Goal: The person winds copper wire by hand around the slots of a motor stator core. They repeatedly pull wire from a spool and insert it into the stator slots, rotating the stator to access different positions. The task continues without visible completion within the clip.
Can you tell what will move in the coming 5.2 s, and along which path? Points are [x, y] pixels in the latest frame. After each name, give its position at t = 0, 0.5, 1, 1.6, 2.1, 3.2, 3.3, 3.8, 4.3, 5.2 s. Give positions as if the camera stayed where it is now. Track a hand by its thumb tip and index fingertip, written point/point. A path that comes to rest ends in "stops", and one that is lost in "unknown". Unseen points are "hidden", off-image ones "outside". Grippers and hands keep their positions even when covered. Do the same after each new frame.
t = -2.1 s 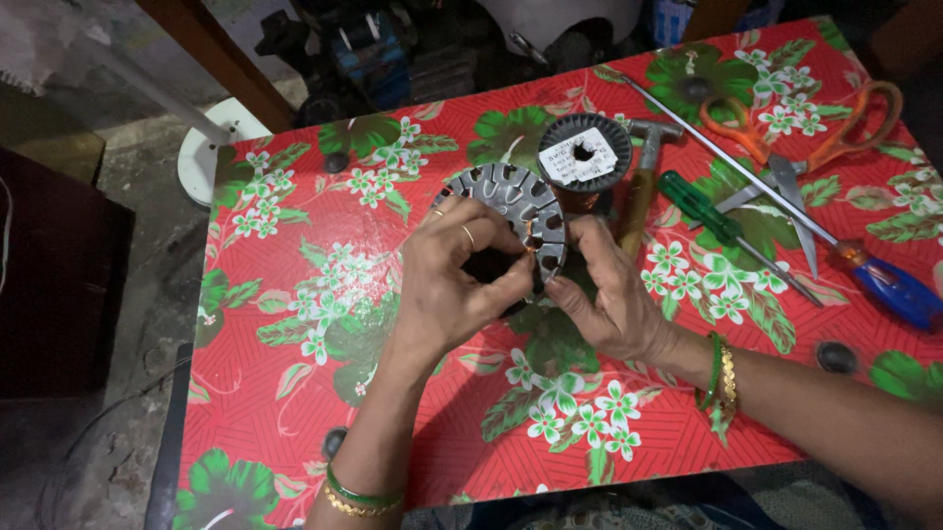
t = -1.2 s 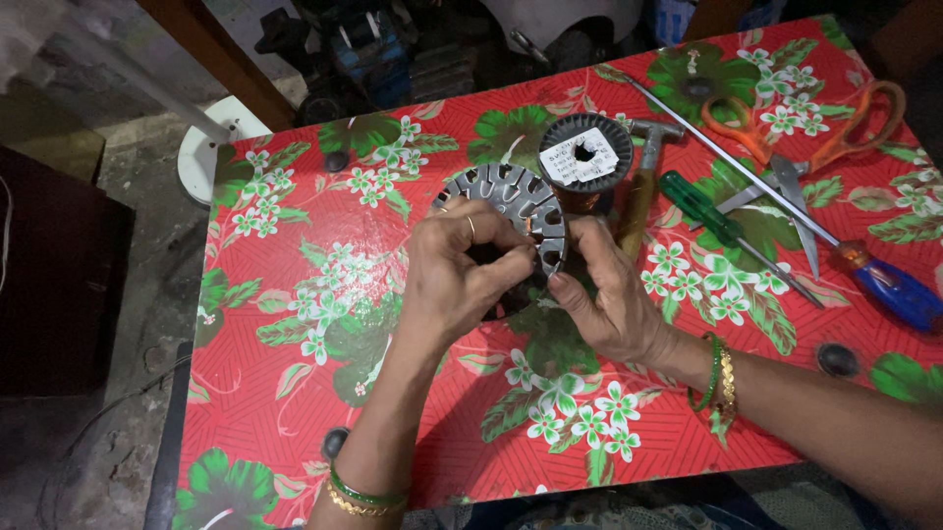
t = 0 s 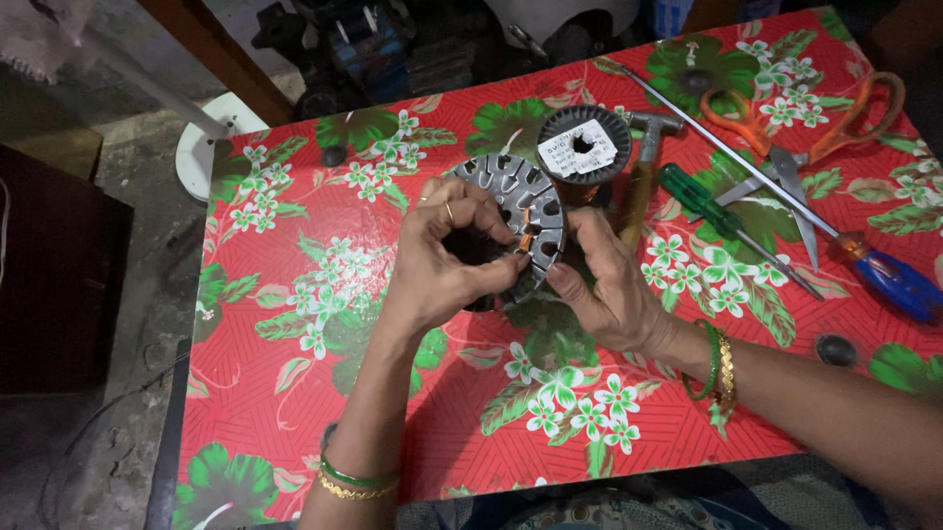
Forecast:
thin copper wire strand: [523, 246] [523, 241] [516, 237] [513, 254] [519, 252] [438, 200] [424, 194] hidden hidden [546, 280]
left hand: [517, 265]/[499, 242] [514, 255]/[498, 239] [503, 268]/[498, 222] [497, 280]/[493, 251] [507, 273]/[508, 245] [427, 180]/[418, 155] [409, 178]/[404, 160] [442, 199]/[454, 160] [434, 204]/[447, 197] [434, 177]/[444, 199]
right hand: [547, 271]/[550, 228] [545, 272]/[548, 225] [539, 266]/[545, 218] [540, 268]/[546, 219] [542, 269]/[548, 222] [538, 267]/[546, 218] [537, 268]/[544, 221] [539, 278]/[550, 228] [534, 296]/[552, 242] [544, 286]/[562, 279]

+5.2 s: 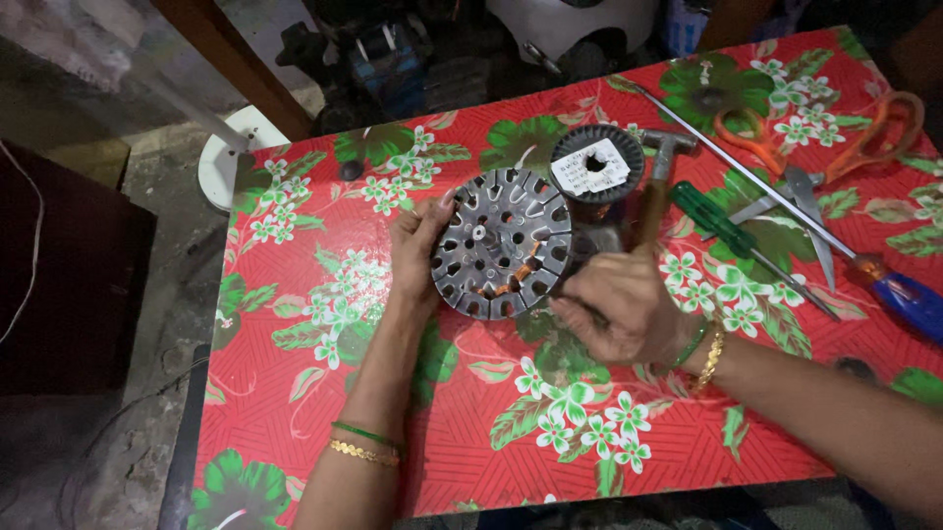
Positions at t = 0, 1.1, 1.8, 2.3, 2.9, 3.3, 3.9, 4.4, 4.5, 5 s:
thin copper wire strand: [557, 294] [602, 236] [587, 233] [584, 257] [559, 237] [573, 229] [577, 250] [586, 213] [584, 215] [581, 223]
left hand: [448, 190]/[457, 212] [576, 268]/[590, 235] [572, 257]/[559, 255] [577, 281]/[576, 272] [518, 225]/[510, 226] [443, 194]/[435, 185] [440, 200]/[451, 185] stops
right hand: [555, 300]/[573, 293] [610, 234]/[624, 240] [594, 226]/[610, 218] [568, 270]/[566, 246] [577, 251]/[582, 243] [592, 235]/[600, 240] [588, 261]/[602, 254] [604, 212]/[602, 215] [609, 216]/[605, 218] [601, 222]/[599, 230]

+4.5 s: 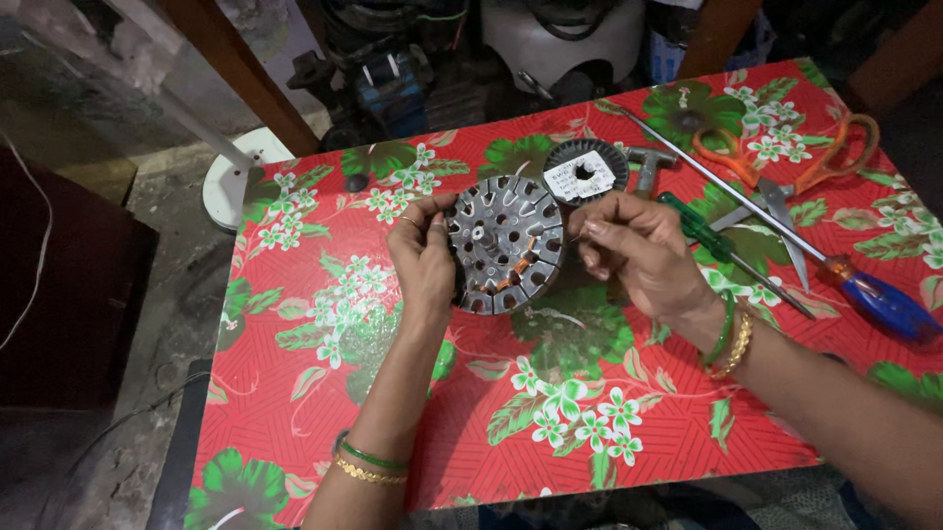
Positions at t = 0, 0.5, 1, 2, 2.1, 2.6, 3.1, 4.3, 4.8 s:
thin copper wire strand: [576, 228] [573, 236] [581, 237] [566, 261] [567, 260] [563, 277] [569, 235] [572, 261] [600, 244]
left hand: [440, 216]/[453, 201] [441, 214]/[453, 201] [444, 211]/[457, 199] [449, 208]/[456, 196] [451, 208]/[458, 198] [455, 214]/[459, 197] [459, 202]/[442, 182] [529, 244]/[551, 196] [584, 274]/[580, 235]
right hand: [599, 229]/[595, 231] [592, 234]/[590, 242] [604, 234]/[603, 238] [576, 267]/[571, 257] [577, 269]/[573, 260] [575, 286]/[565, 279] [581, 243]/[581, 232] [586, 287]/[586, 284] [626, 240]/[615, 240]

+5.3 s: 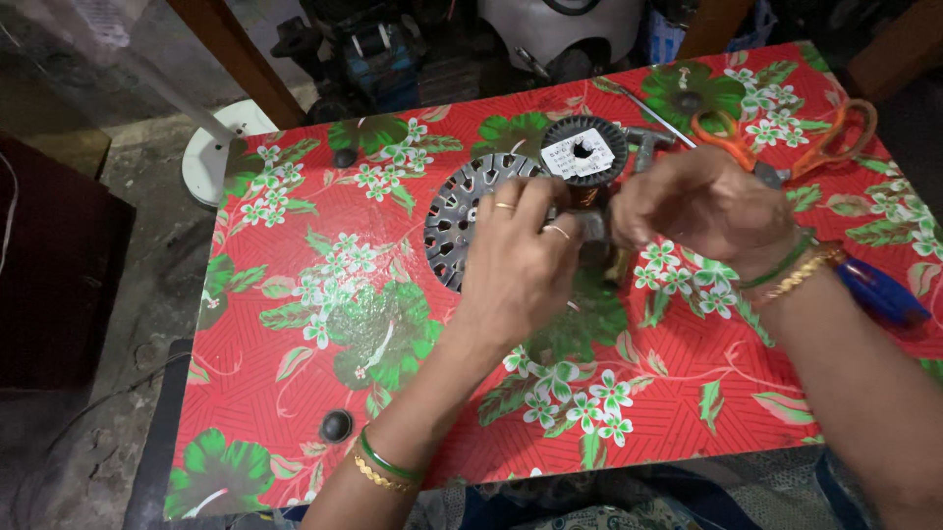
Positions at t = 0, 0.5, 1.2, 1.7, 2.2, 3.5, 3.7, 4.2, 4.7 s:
thin copper wire strand: [604, 228] [592, 213] [558, 211] [589, 195] [602, 185] [558, 242] [579, 257] [577, 276] [610, 249]
left hand: [573, 243]/[578, 225] [630, 278]/[643, 245] [549, 190]/[542, 194] [587, 187]/[574, 188] [599, 173]/[587, 178] [517, 235]/[507, 224] [518, 259]/[520, 246] [511, 271]/[535, 256] [537, 242]/[536, 221]
right hand: [729, 207]/[654, 218] [599, 261]/[580, 253] [568, 234]/[564, 245] [597, 249]/[584, 219] [583, 230]/[587, 227] [594, 254]/[583, 265] [631, 257]/[624, 254] [618, 290]/[623, 287] [669, 261]/[674, 254]

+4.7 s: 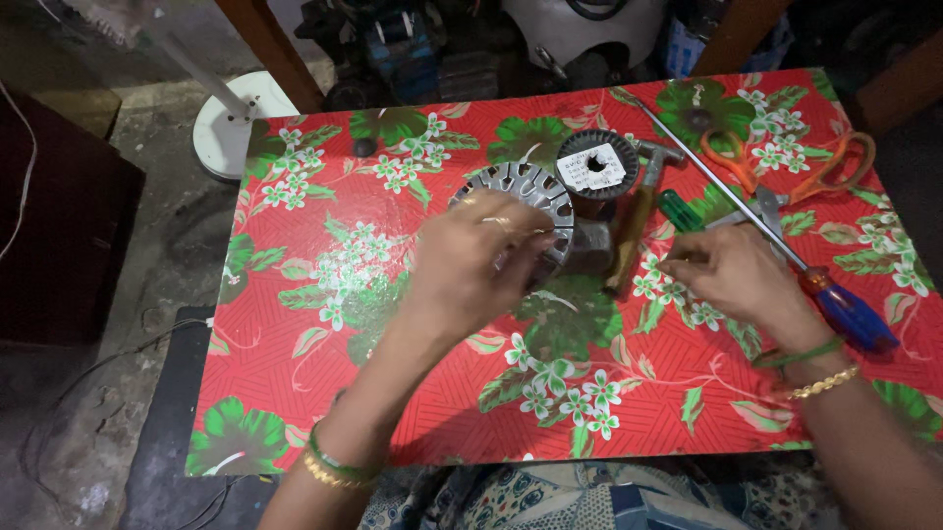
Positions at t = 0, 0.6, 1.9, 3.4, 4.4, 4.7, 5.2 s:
thin copper wire strand: [611, 253] [631, 202] [561, 264] [594, 264] hidden hidden [629, 198]
left hand: [545, 245]/[545, 225] [592, 172]/[601, 168] [534, 254]/[541, 240] [553, 244]/[543, 217] unknown
right hand: [666, 268]/[671, 261] [648, 215]/[654, 222] [576, 273]/[582, 258] [606, 267]/[611, 264] [582, 303]/[594, 254] [584, 298]/[582, 273] [636, 210]/[643, 212]

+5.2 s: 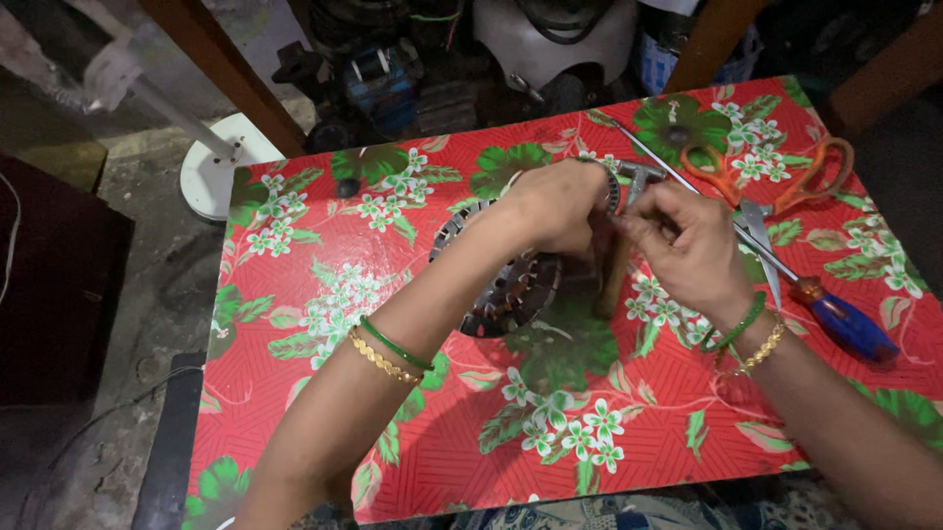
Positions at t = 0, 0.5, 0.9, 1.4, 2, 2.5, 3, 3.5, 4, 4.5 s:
thin copper wire strand: [616, 215] [596, 217] [569, 218] [556, 227] [536, 274] [549, 284] [600, 219] [580, 211] [564, 211] [558, 234]
left hand: [579, 253]/[582, 217] [605, 207]/[594, 191] [581, 198]/[572, 191] [551, 213]/[539, 210] [518, 274]/[517, 260] [506, 276]/[519, 266] [577, 228]/[568, 195] [574, 195]/[582, 183] [585, 193]/[564, 193] [551, 230]/[535, 230]
right hand: [624, 226]/[631, 227] [566, 244]/[563, 240] [562, 254]/[564, 249] [558, 250]/[565, 253] [581, 302]/[572, 262] [578, 288]/[583, 290] [615, 224]/[626, 230] [583, 222]/[594, 216] [560, 241]/[560, 229] [562, 250]/[567, 250]

